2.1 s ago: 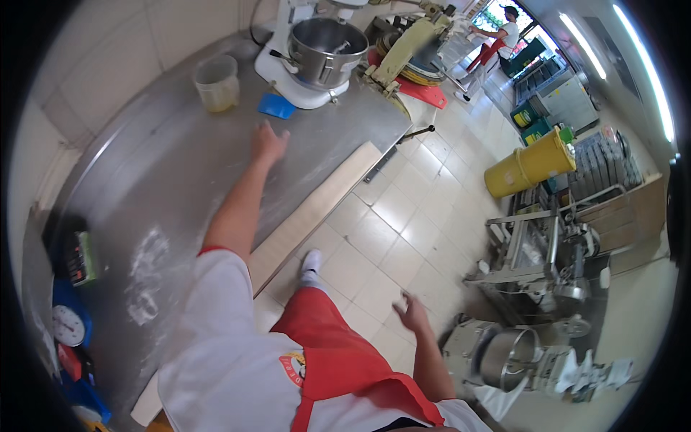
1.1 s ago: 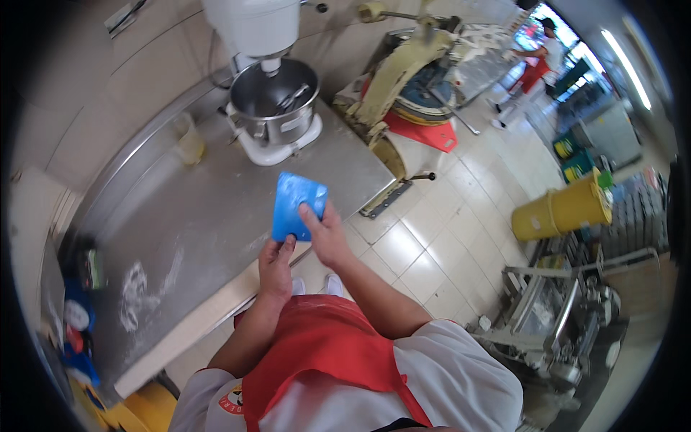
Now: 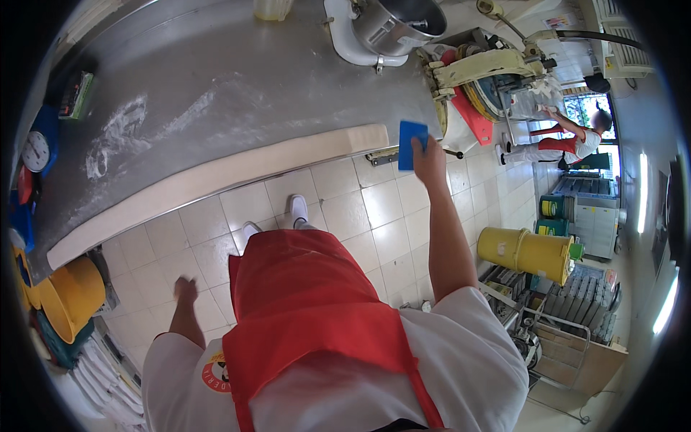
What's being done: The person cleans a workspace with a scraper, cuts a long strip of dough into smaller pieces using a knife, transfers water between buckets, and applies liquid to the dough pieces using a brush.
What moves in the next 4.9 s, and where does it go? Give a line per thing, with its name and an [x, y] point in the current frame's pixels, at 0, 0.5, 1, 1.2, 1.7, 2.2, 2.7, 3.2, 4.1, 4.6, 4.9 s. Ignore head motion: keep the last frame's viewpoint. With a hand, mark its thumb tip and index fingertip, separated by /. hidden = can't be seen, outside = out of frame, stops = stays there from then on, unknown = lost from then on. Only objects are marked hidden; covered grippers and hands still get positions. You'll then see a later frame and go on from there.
blue plastic dough scraper: [411, 145] [381, 131] [367, 129] [360, 128] [343, 126] [319, 133] [300, 137] [280, 138] [242, 151] [217, 159] [209, 156]
left hand: [196, 283]/[188, 284] [220, 340]/[213, 336] [214, 321]/[207, 320] [211, 323]/[203, 322] [203, 313]/[195, 316] [208, 314]/[202, 317] [195, 316]/[189, 314] [181, 324]/[178, 323] [146, 317]/[144, 317] stops
right hand: [411, 140]/[417, 143] [385, 119]/[389, 123] [369, 120]/[374, 121] [361, 121]/[366, 121] [339, 121]/[346, 121] [319, 124]/[327, 120] [296, 129]/[304, 126] [275, 139]/[285, 135] [233, 142]/[246, 139] [211, 153]/[222, 149] [199, 155]/[211, 152]

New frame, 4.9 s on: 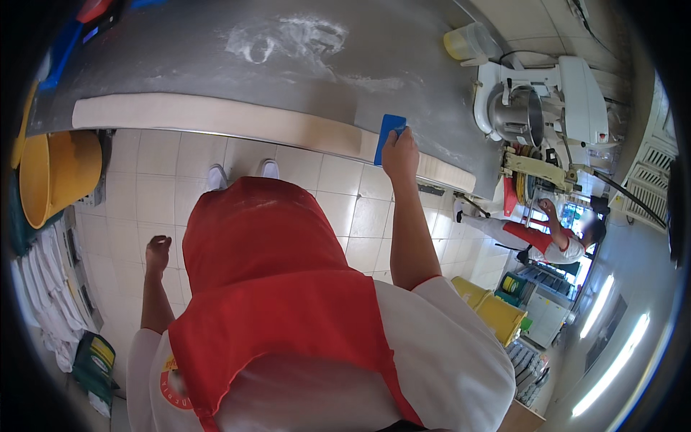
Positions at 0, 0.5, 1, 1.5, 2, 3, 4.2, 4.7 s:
blue plastic dough scraper: [389, 136] [364, 133] [351, 131] [341, 118] [314, 120] [276, 118] [228, 102] [198, 103]
left hand: [166, 240]/[163, 240] [152, 234]/[150, 234] [146, 229]/[145, 228] [136, 225]/[135, 224] [134, 233]/[132, 231] [109, 226]/[110, 225] [99, 209]/[101, 209] [95, 213]/[97, 212]
right hand: [389, 132]/[394, 135] [370, 130]/[378, 131] [351, 125]/[361, 127] [338, 117]/[347, 122] [316, 115]/[327, 113] [278, 110]/[290, 113] [224, 101]/[238, 99] [199, 100]/[212, 95]

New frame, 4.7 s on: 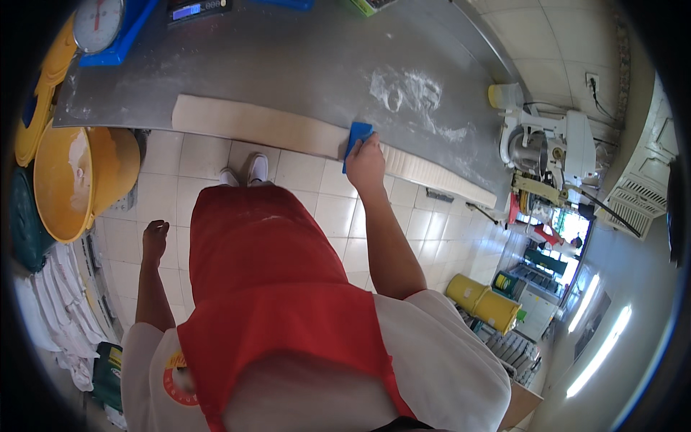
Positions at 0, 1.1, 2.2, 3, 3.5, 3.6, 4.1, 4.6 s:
blue plastic dough scraper: [357, 144] [316, 128] [266, 119] [238, 101] [208, 100] [198, 94] [182, 94] [281, 48]
left hand: [166, 225]/[164, 223] [137, 208]/[137, 208] [129, 207]/[129, 205] [126, 210]/[126, 210] [127, 208]/[128, 210] [123, 213]/[124, 213] [119, 221]/[121, 221] [131, 267]/[130, 267]
right hand: [361, 143]/[370, 140] [324, 129]/[335, 130] [278, 115]/[292, 114] [246, 106]/[262, 99] [220, 107]/[236, 92] [209, 100]/[223, 87] [190, 109]/[209, 89] [276, 64]/[285, 57]

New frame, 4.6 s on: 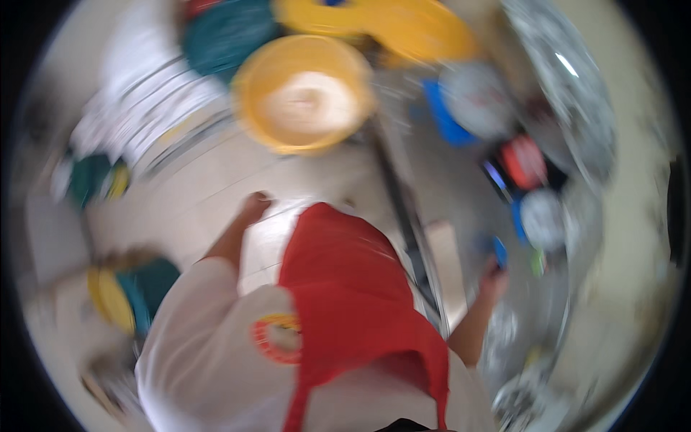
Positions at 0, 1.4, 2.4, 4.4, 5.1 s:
blue plastic dough scraper: [500, 254] [514, 263] [514, 263] hidden hidden
left hand: [264, 203]/[259, 198] [250, 265]/[251, 262] [375, 372]/[376, 366] outside outside
right hand: [488, 256]/[492, 255] [407, 339]/[407, 337] outside outside outside

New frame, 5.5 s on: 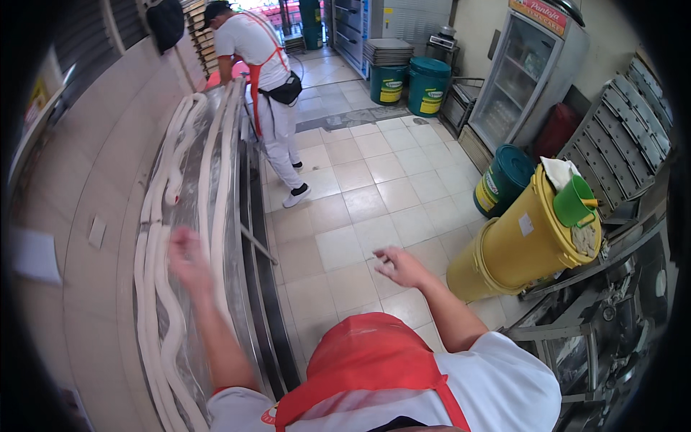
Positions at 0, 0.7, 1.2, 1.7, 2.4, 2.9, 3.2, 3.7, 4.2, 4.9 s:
black gas stove knob: hidden hidden hidden [437, 42] [437, 42] [446, 46] stops
left hand: [192, 235]/[185, 228] [308, 254]/[303, 259] [347, 123]/[343, 128] [353, 108]/[350, 112] [371, 88]/[371, 92] [404, 96]/[405, 100] stops
right hand: [380, 268]/[381, 254] [431, 171]/[433, 173] [443, 131]/[444, 136] [432, 82]/[435, 85] [442, 52]/[446, 52] [449, 46]/[454, 46] [450, 47]/[455, 48] [449, 47]/[454, 48] [449, 46]/[454, 48] [450, 52]/[457, 52]

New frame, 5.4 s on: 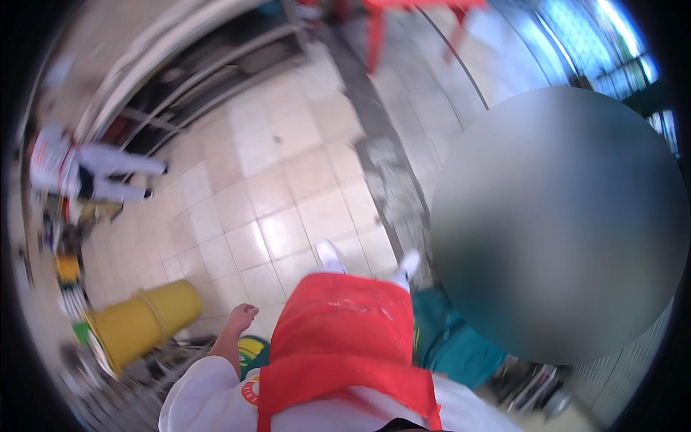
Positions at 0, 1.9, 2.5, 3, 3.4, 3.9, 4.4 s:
left hand: [255, 306]/[252, 306] [115, 258]/[116, 260] [90, 235]/[93, 235] [104, 248]/[107, 252] [98, 256]/[102, 259] [105, 246]/[107, 248] [88, 181]/[88, 183]
right hand: [425, 365]/[429, 367] [102, 165]/[105, 161] unknown

